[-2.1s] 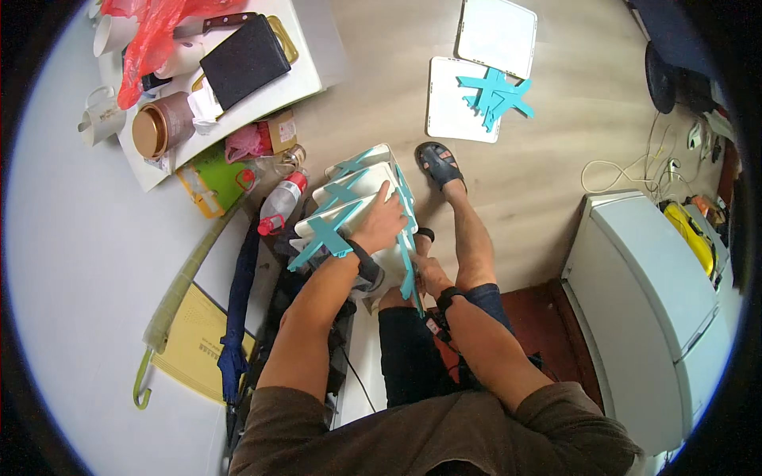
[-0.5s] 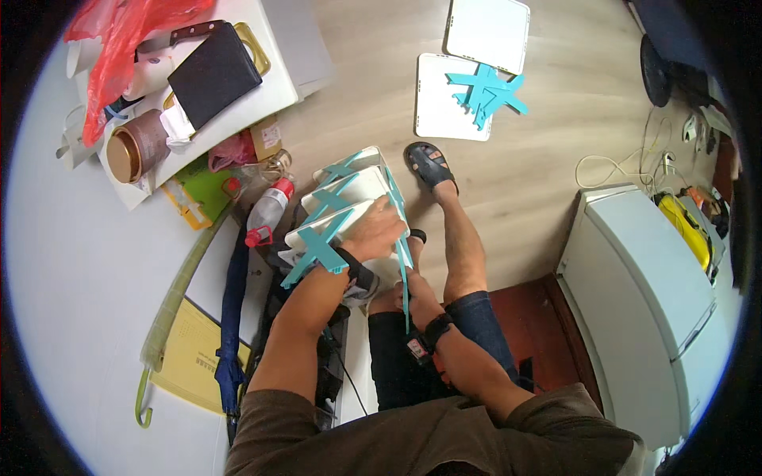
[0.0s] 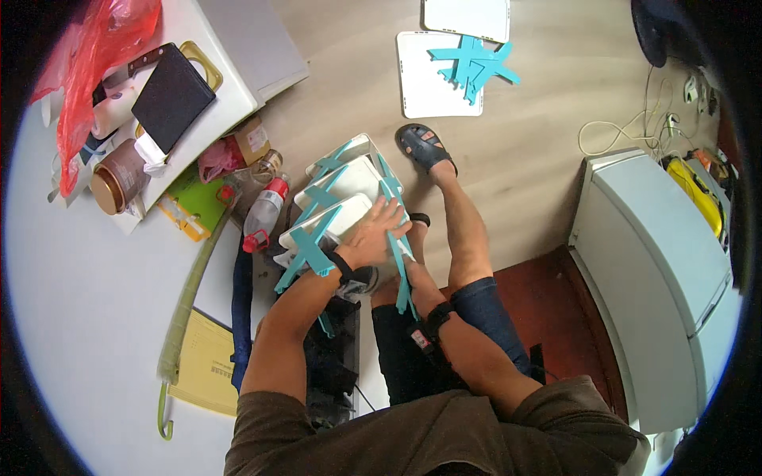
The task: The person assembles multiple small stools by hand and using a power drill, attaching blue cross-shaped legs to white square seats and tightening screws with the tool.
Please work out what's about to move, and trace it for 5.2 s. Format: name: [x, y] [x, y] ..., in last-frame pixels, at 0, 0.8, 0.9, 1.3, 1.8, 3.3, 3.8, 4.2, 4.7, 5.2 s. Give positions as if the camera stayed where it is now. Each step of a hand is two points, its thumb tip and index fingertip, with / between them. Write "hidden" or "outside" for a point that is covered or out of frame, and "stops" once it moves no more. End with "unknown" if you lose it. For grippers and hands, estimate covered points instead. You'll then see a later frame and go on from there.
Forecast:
white tiered rack with teal supports: [345, 200] [346, 200] [346, 197] [341, 201] [307, 227] [332, 237] [359, 202] stops
teal cross-shaped support: [401, 271] [372, 307] [401, 285] [470, 157] [442, 99] stops
slippers in a clear plastic bag: [357, 281] [357, 281] [357, 281] [357, 281] [357, 281] [384, 311] hidden hidden hidden hidden
white square tray: [343, 238] [344, 239] [345, 233] [350, 235] [330, 258] [326, 275] [351, 245] stops
left hand: [397, 241]/[406, 224] [400, 250]/[402, 242] [400, 241]/[402, 234] [406, 240]/[404, 226] [379, 297]/[373, 287] [338, 320]/[332, 313] [385, 276]/[384, 269] [418, 313]/[421, 308] [448, 344]/[451, 339] [424, 326]/[429, 320]
right hand: [403, 249]/[394, 256] [391, 268]/[385, 274] [399, 252]/[393, 256] [468, 122]/[472, 129] [447, 153]/[443, 147] [416, 302]/[410, 242] unknown

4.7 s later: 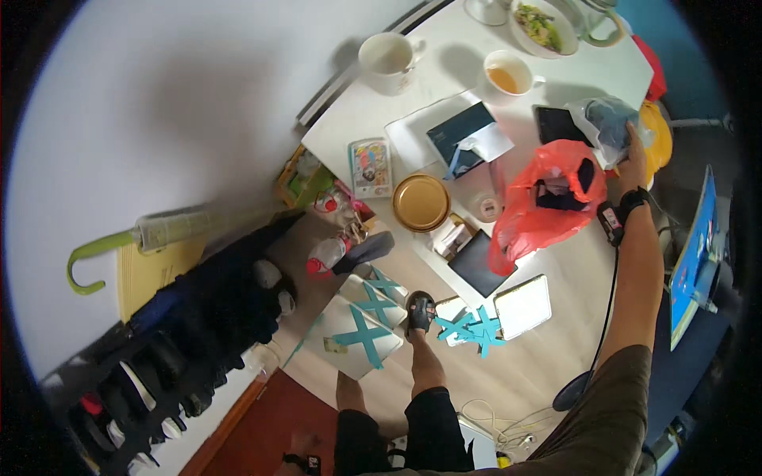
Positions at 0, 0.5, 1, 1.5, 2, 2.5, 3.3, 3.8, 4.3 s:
white tiered rack with teal supports: [363, 315] [363, 315] [363, 315] [356, 313] [354, 310] [353, 314] [345, 318] stops
teal cross-shaped support: [363, 336] [363, 336] [363, 336] [376, 333] [374, 338] [381, 369] [433, 329] hidden hidden
teal cross-shaped support: [302, 343] [302, 343] [302, 343] [302, 343] [302, 343] [302, 343] [300, 342] [295, 345] [287, 351]
left hand: [317, 431]/[317, 429] [324, 412]/[326, 410] [352, 328]/[350, 309] [372, 321]/[361, 294] [373, 315]/[363, 297] [376, 320]/[359, 292] [317, 349]/[302, 340] [326, 342]/[319, 325] [328, 340]/[323, 322]
right hand: [620, 139]/[628, 118] [648, 179]/[645, 172] [419, 319]/[421, 316] [369, 317]/[385, 317] [368, 320]/[383, 316] [377, 349]/[381, 349] [448, 330]/[451, 318] [305, 338]/[307, 330] [310, 341]/[309, 340]

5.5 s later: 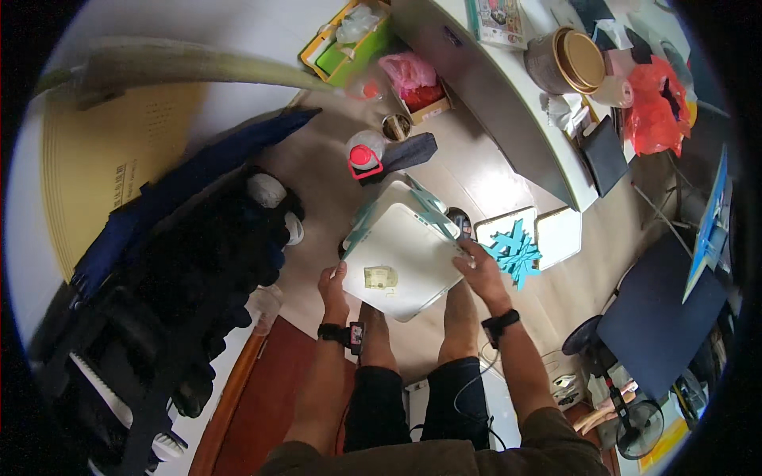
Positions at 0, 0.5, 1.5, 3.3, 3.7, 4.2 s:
white tiered rack with teal supports: [402, 232] [401, 232] [420, 225] [417, 224] [413, 230] [395, 230]
white square tray: [399, 262] [403, 270] [423, 274] [409, 268] [411, 267] [408, 261]
left hand: [342, 259]/[342, 263] [345, 273]/[349, 272] [392, 223]/[391, 231] [454, 266]/[448, 246] [355, 269]/[339, 258] [352, 264]/[363, 256]
right hand: [460, 259]/[467, 241] [446, 256]/[463, 247] [400, 223]/[402, 230] [430, 226]/[429, 232] [465, 229]/[464, 225] [352, 280]/[345, 265]

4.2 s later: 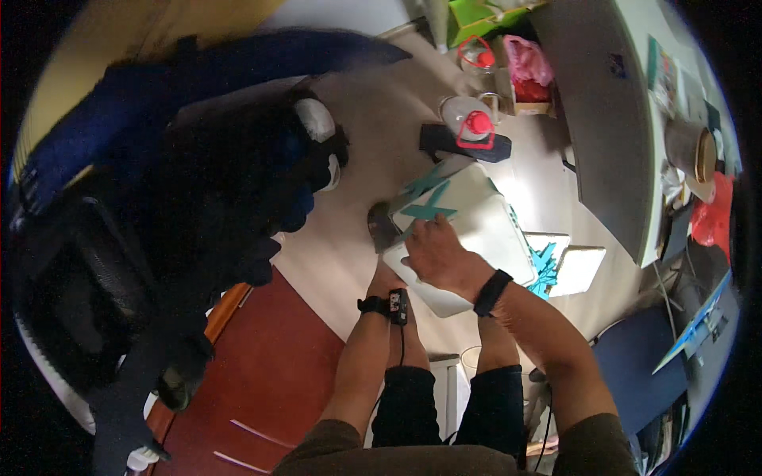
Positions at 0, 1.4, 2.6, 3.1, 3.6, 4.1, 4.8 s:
white tiered rack with teal supports: [458, 214] [454, 212] [448, 202] [445, 203] [432, 174] stops
white square tray: [464, 252] [508, 301] [467, 272] [455, 278] [464, 247] [455, 225] [444, 236]
folded green banknote: hidden hidden [453, 315] [437, 340] [464, 325] [475, 334] [705, 223]
left hand: [397, 235]/[409, 230] [421, 223]/[430, 233] [431, 288]/[421, 270] [431, 300]/[422, 278] [434, 319]/[434, 290] [470, 320]/[463, 282] [465, 332]/[454, 302]
right hand: [411, 259]/[406, 238] [424, 326]/[428, 318] [470, 306]/[467, 302] [453, 324]/[449, 320] [487, 318]/[482, 308] [505, 333]/[490, 332] [718, 246]/[712, 240]

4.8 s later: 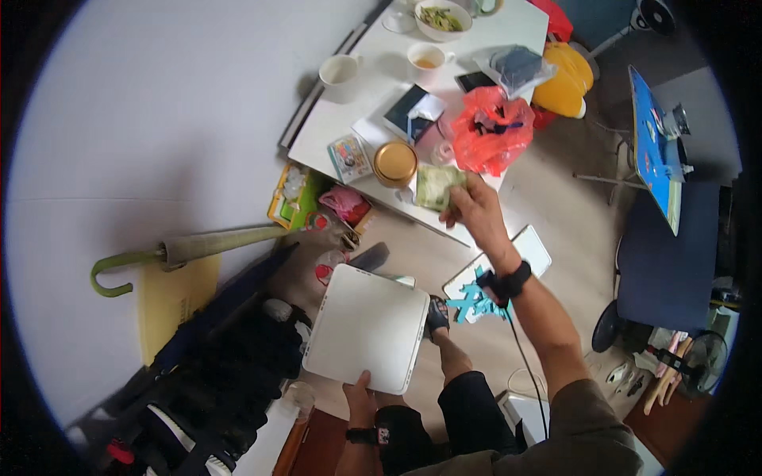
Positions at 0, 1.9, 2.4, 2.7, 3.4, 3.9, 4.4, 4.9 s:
white tiered rack with teal supports: [402, 283] [402, 283] [383, 315] [383, 320] [382, 322] [385, 319] [386, 319] [399, 317]
white square tray: [367, 330] [514, 269] stops
teal cross-shaped support: hidden [417, 334] [415, 338] [415, 335] [417, 342] [413, 352] [412, 344] [426, 352]
left hand: [366, 370]/[356, 359] [393, 352]/[392, 348] [408, 326]/[402, 323] [411, 328]/[402, 327] [414, 322]/[404, 325] [417, 320]/[404, 322] [404, 340]/[395, 342] [400, 342]/[395, 342]
right hand: [455, 184]/[448, 188] [470, 342]/[466, 340] [413, 330]/[410, 328] [411, 328]/[409, 331] [413, 337]/[413, 336] [411, 341]/[412, 346] [406, 334]/[403, 340] [421, 341]/[420, 340]

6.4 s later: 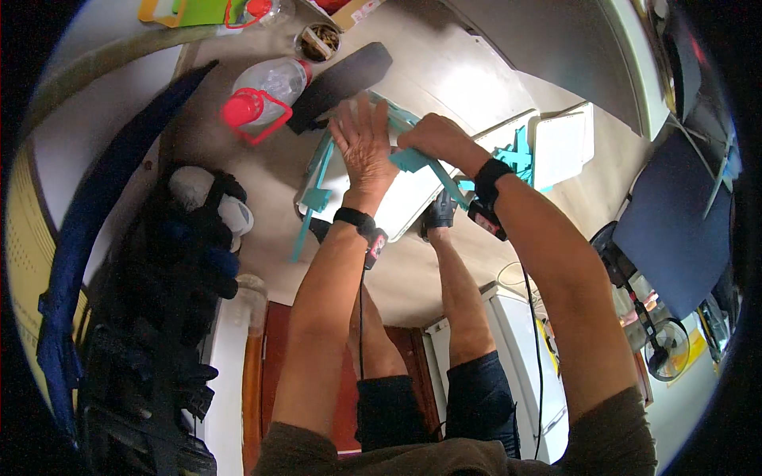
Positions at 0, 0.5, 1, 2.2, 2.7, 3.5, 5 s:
white tiered rack with teal supports: [375, 178] [375, 179] [385, 176] [402, 179] [403, 187] [430, 191] [407, 184]
teal cross-shaped support: [419, 161] [423, 173] [433, 179] [458, 182] [458, 182] [458, 182] [429, 172]
left hand: [403, 139]/[383, 101] [405, 153]/[394, 105] [424, 154]/[400, 110] [431, 168]/[414, 122] [405, 168]/[408, 153] [411, 110]/[401, 109] [433, 148]/[418, 149]
right hand: [399, 149]/[415, 143] [415, 165]/[413, 160] [425, 168]/[418, 166] [463, 194]/[464, 180] [440, 187]/[437, 180] [476, 233]/[473, 224] [415, 233]/[415, 236]

